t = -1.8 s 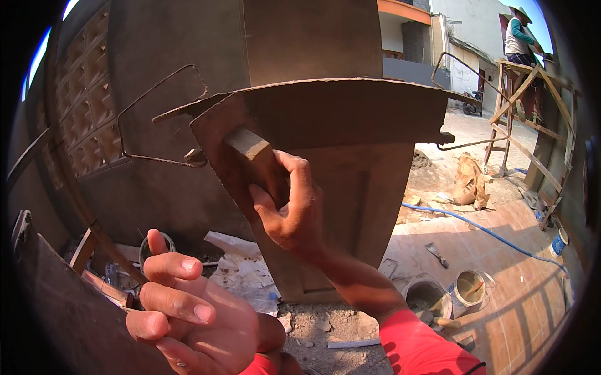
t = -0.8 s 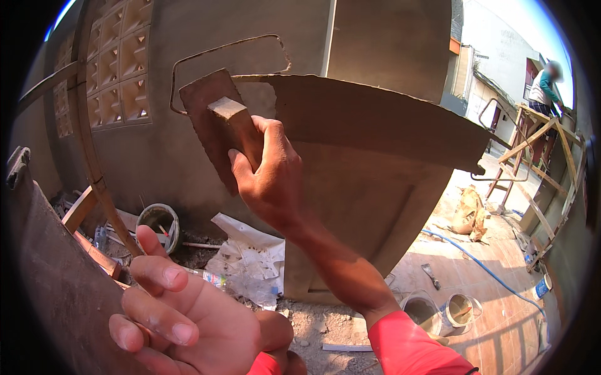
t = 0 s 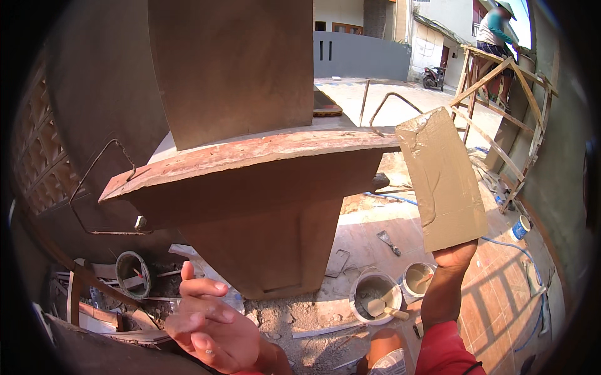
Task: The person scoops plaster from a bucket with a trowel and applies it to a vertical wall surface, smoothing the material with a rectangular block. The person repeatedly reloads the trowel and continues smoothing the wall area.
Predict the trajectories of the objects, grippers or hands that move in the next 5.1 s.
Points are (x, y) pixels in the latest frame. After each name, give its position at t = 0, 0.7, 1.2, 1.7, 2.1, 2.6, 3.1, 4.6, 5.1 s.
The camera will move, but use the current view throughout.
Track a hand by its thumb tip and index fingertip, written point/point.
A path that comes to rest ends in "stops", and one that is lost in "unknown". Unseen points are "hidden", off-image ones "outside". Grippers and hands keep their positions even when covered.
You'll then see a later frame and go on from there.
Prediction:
rectangular wooden plastering float: (441, 180) (415, 177) (351, 202) (242, 213) (194, 223) (153, 255) (273, 328) (500, 265) (505, 227)
left hand: (206, 342)/(210, 314) (324, 362)/(320, 357) outside outside outside outside outside (500, 269)/(478, 279) (506, 222)/(496, 230)
right hand: (470, 209)/(455, 190) (434, 168)/(416, 164) (379, 198)/(362, 190) (267, 205)/(259, 197) (208, 220)/(211, 206) (171, 255)/(169, 246) (335, 322)/(290, 328) (517, 264)/(511, 275) (517, 265)/(503, 275)

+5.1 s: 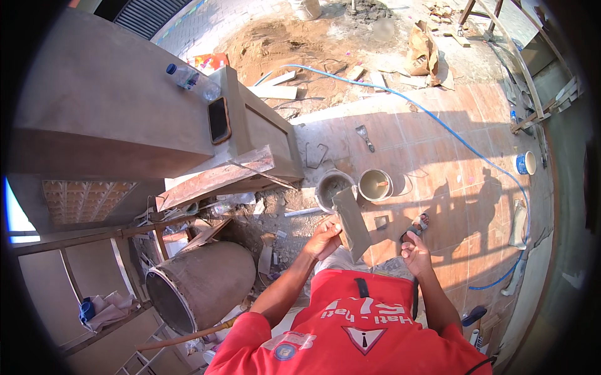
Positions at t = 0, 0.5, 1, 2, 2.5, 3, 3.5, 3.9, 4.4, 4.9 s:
rectangular wooden plastering float: (351, 223) (393, 219) (376, 232) (371, 193) (365, 195) (344, 203) (342, 205) (345, 203) (348, 204) (353, 209)
metal putty knife: (364, 138) (364, 138) (364, 138) (363, 137) (360, 138) (362, 181) (353, 200) (342, 209) (331, 201) (339, 192)
left hand: (338, 226)/(348, 219) (383, 226)/(386, 213) (364, 239)/(369, 227) (365, 195)/(366, 194) (359, 197)/(359, 195) (340, 207)/(339, 203) (334, 208)/(336, 202) (338, 209)/(340, 203) (340, 207)/(343, 202) (346, 214)/(350, 208)
right hand: (417, 237)/(408, 232) (460, 200)/(452, 200) (432, 204)/(426, 204) (375, 151)/(373, 143) (373, 148)/(369, 141) (393, 194)/(380, 190) (388, 203)/(374, 202) (375, 208)/(364, 204) (358, 200)/(352, 196) (351, 182)/(350, 182)

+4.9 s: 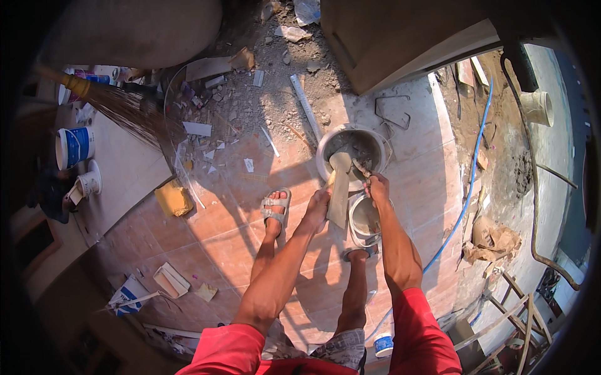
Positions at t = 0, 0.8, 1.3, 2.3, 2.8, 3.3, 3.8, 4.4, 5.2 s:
rectangular wooden plastering float: (338, 198) (350, 187) (344, 177) (337, 184) (342, 177) (342, 193) stops
metal putty knife: (362, 172) (376, 195) (400, 208) (370, 173) (364, 221) (374, 179) (368, 208) (366, 183) (376, 176)
left hand: (328, 188)/(337, 190) (342, 175)/(355, 175) (335, 172)/(344, 172) (328, 179)/(336, 178) (329, 174)/(335, 174) (336, 188)/(332, 184) (342, 190)/(331, 176) (344, 201)/(336, 185) (331, 183)/(341, 181)
right hand: (372, 176)/(369, 172) (389, 202)/(380, 203) (406, 229)/(405, 220) (375, 186)/(379, 179) (373, 241)/(376, 228) (381, 199)/(383, 187) (376, 236)/(378, 217) (372, 203)/(374, 190) (389, 190)/(379, 191)

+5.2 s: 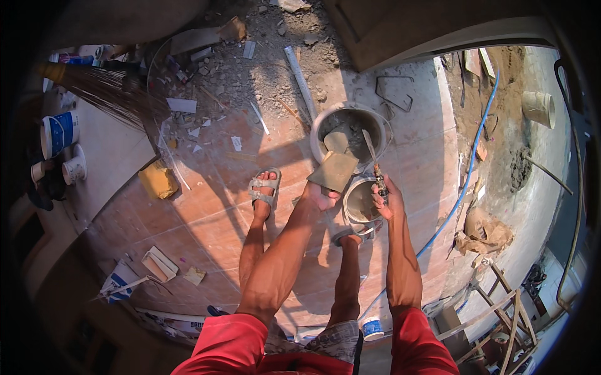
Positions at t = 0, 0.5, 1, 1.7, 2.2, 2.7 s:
rectangular wooden plastering float: (333, 172) (334, 164) (341, 161) (324, 166) (324, 163) (329, 169)
metal putty knife: (375, 161) (371, 194) (366, 205) (362, 165) (366, 195) (373, 164)
left hand: (325, 165)/(336, 165) (328, 155)/(339, 156) (331, 156)/(338, 157) (314, 162)/(322, 159) (316, 162)/(325, 157) (322, 167)/(331, 163)
right hand: (387, 176)/(376, 176) (384, 206)/(375, 203) (375, 225)/(378, 209) (369, 182)/(372, 174) (367, 223)/(375, 209) (378, 182)/(376, 174)

